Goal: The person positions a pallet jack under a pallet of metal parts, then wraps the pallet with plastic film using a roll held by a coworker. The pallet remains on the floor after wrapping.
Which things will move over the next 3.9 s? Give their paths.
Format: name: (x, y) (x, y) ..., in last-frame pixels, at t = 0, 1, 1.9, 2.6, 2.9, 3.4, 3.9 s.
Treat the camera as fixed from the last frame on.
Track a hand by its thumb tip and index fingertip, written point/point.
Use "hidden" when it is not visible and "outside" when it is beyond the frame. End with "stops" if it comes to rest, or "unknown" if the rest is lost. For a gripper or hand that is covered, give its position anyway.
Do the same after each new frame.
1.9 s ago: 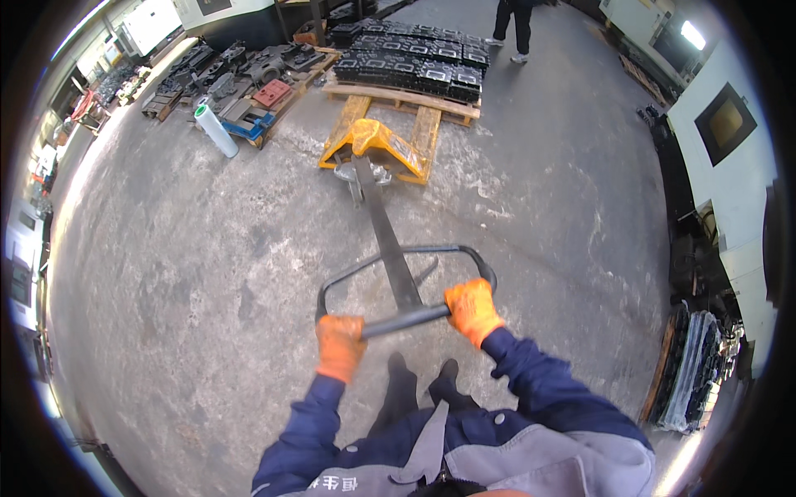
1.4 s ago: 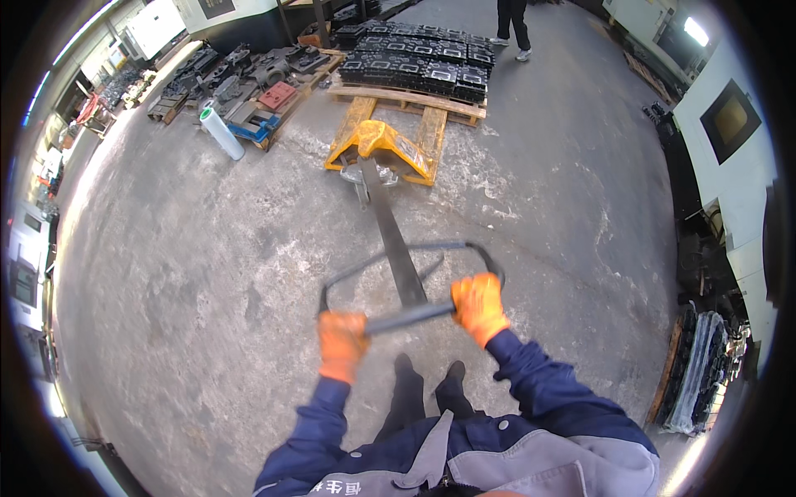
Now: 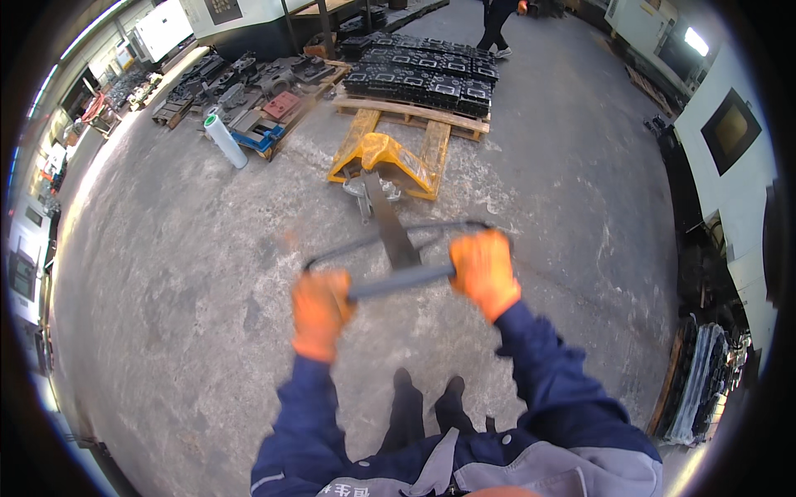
yellow pallet jack with black handle: (373, 174) (383, 174) (396, 212) (398, 173) (416, 193) (421, 159) (402, 170)
left hand: (345, 293)/(343, 290) (373, 337)/(366, 330) (401, 321)/(399, 310) (393, 294)/(388, 283) (389, 281)/(385, 275) (386, 215)/(377, 204) (431, 341)/(424, 335)
right hand: (457, 271)/(460, 263) (456, 315)/(454, 311) (467, 298)/(461, 288) (476, 269)/(472, 264) (472, 259)/(471, 252) (474, 192)/(471, 184) (498, 311)/(496, 308)

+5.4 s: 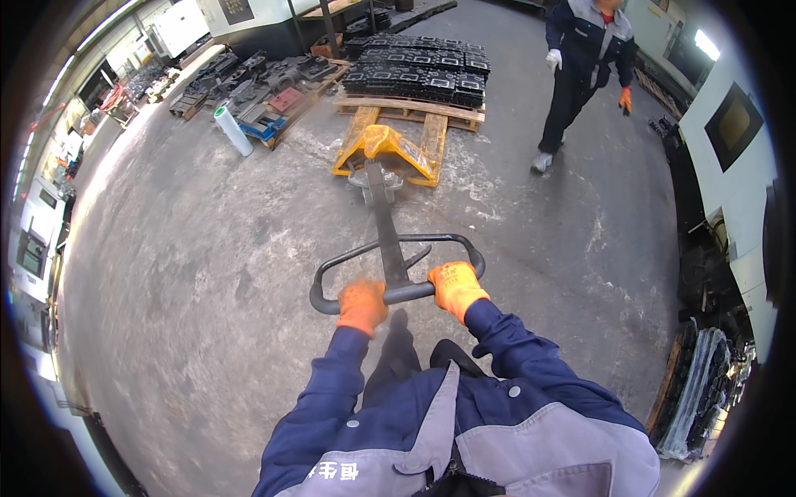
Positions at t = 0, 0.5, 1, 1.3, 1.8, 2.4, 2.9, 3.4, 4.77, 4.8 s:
yellow pallet jack with black handle: (376, 165) (379, 145) (342, 153) (333, 159) (341, 187) (378, 186) (399, 172) (427, 193) (473, 226) (474, 228)
left hand: (377, 303)/(377, 293) (360, 273)/(356, 269) (357, 264)/(352, 258) (359, 267)/(361, 257) (390, 257)/(388, 248) (418, 295)/(413, 292) (453, 323)/(449, 320) (461, 316)/(454, 307) (493, 291)/(488, 282) (495, 293)/(490, 285)
right hand: (441, 290)/(437, 286) (435, 257)/(433, 252) (369, 262)/(359, 234) (375, 267)/(378, 258) (402, 255)/(404, 244) (425, 291)/(429, 283) (463, 316)/(466, 315) (469, 307)/(469, 300) (503, 283)/(499, 273) (504, 286)/(500, 276)

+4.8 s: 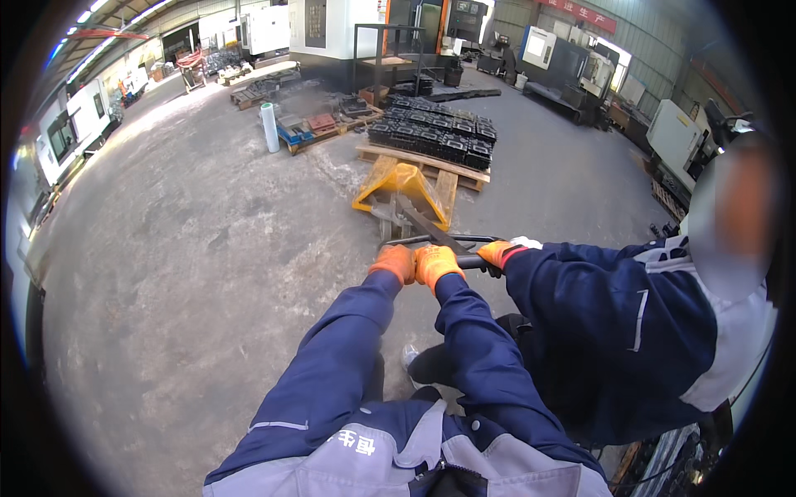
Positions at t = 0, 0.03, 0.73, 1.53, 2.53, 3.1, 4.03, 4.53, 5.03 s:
yellow pallet jack with black handle: (402, 195) (402, 196) (445, 178) (447, 211) (448, 146) (452, 163) (460, 118) (457, 114) (452, 111)
left hand: (409, 267)/(407, 259) (410, 270)/(408, 263) (467, 331)/(464, 332) (463, 297)/(461, 289) (436, 195)/(440, 192) (425, 99)/(430, 98) (423, 53)/(426, 51) stops
right hand: (421, 263)/(421, 256) (422, 267)/(422, 260) (476, 321)/(479, 323) (475, 295)/(474, 287) (514, 209)/(506, 186) (556, 213)/(550, 198) (532, 82)/(518, 90) (512, 84)/(491, 94) (503, 69)/(496, 76)

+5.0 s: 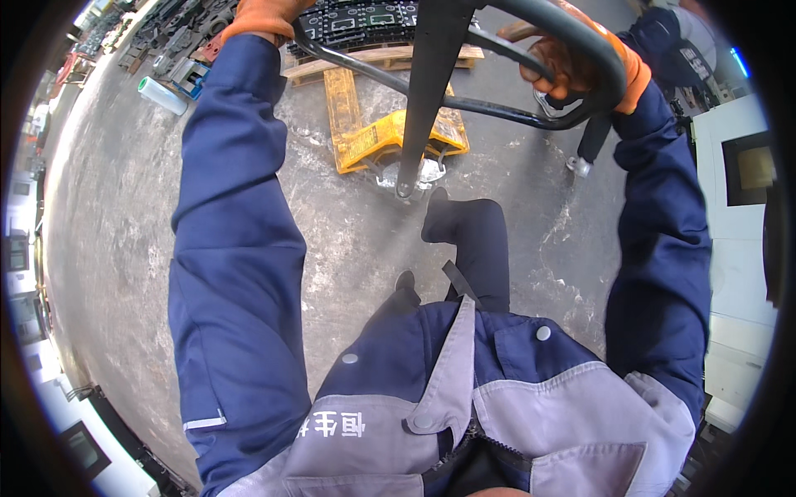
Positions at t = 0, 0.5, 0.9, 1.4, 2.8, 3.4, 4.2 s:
yellow pallet jack with black handle: (408, 140) (398, 90) (431, 18) (432, 47) (435, 214) (460, 273) (472, 263)
left hand: outside outside (328, 25)/(337, 6) (354, 77)/(363, 42) (402, 313)/(391, 292) (431, 386)/(427, 376) (452, 407)/(446, 399)
right hand: (555, 37)/(523, 35) (562, 72)/(544, 74) (592, 97)/(565, 87) (606, 115)/(588, 102) (554, 308)/(547, 285) (500, 370)/(498, 354) (527, 379)/(524, 359)

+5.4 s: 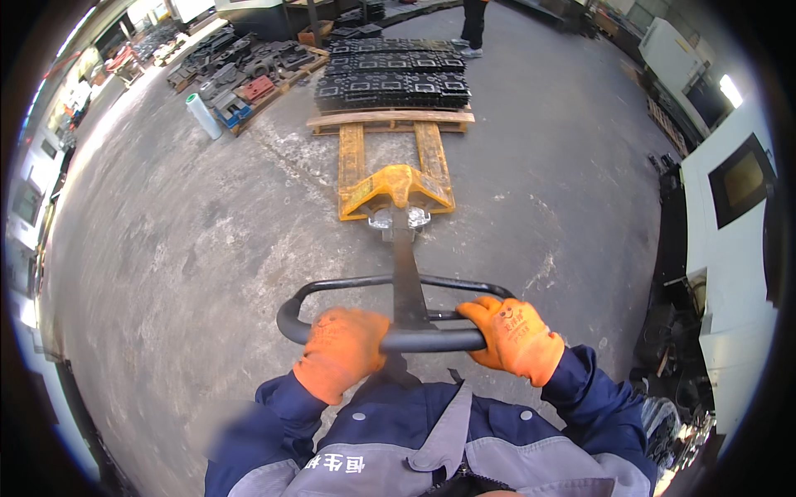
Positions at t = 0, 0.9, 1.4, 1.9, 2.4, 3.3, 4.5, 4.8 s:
yellow pallet jack with black handle: (399, 206) (402, 266) (402, 270) (396, 264) (383, 212) (367, 173) (365, 200) (382, 251)
left hand: (378, 349)/(373, 340) (368, 392)/(370, 382) (358, 398)/(358, 388) (351, 235)/(352, 215) (329, 75)/(324, 61) (325, 98)/(326, 77) (329, 209)/(321, 206) (331, 333)/(329, 336)
right hand: (472, 346)/(463, 310) (442, 388)/(445, 380) (451, 394)/(455, 385) (483, 236)/(494, 219) (503, 80)/(513, 72) (515, 105)/(514, 91) (500, 218)/(504, 233) (459, 316)/(466, 307)

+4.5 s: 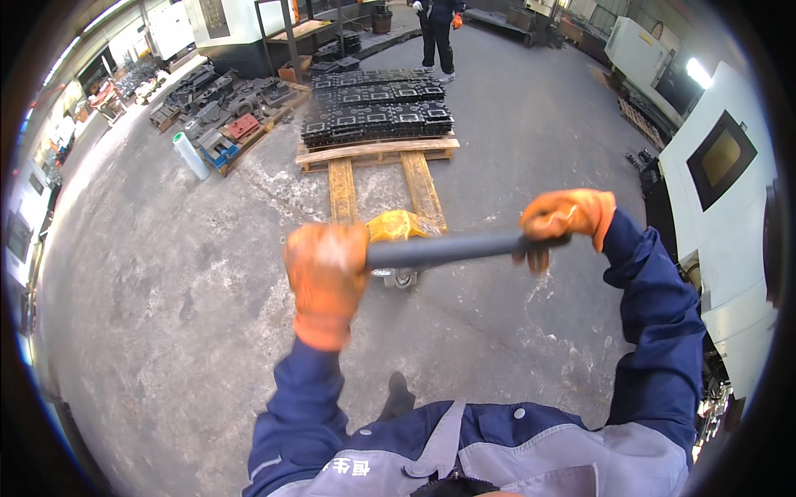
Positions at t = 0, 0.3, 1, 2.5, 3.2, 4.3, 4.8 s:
yellow pallet jack with black handle: (396, 236) (411, 284) (407, 280) (405, 293) (401, 300) (428, 327) (413, 277)
left hand: (359, 247)/(353, 245) (372, 370)/(372, 372) (381, 453)/(380, 453) (378, 461)/(380, 452) (380, 459)/(379, 457) (349, 374)/(347, 367) (372, 458)/(369, 457)
right hand: (523, 240)/(523, 253) (486, 336)/(488, 326) (471, 445)/(472, 440) (466, 446)/(467, 442) (472, 444)/(473, 439) (480, 368)/(483, 357) (450, 453)/(451, 451)

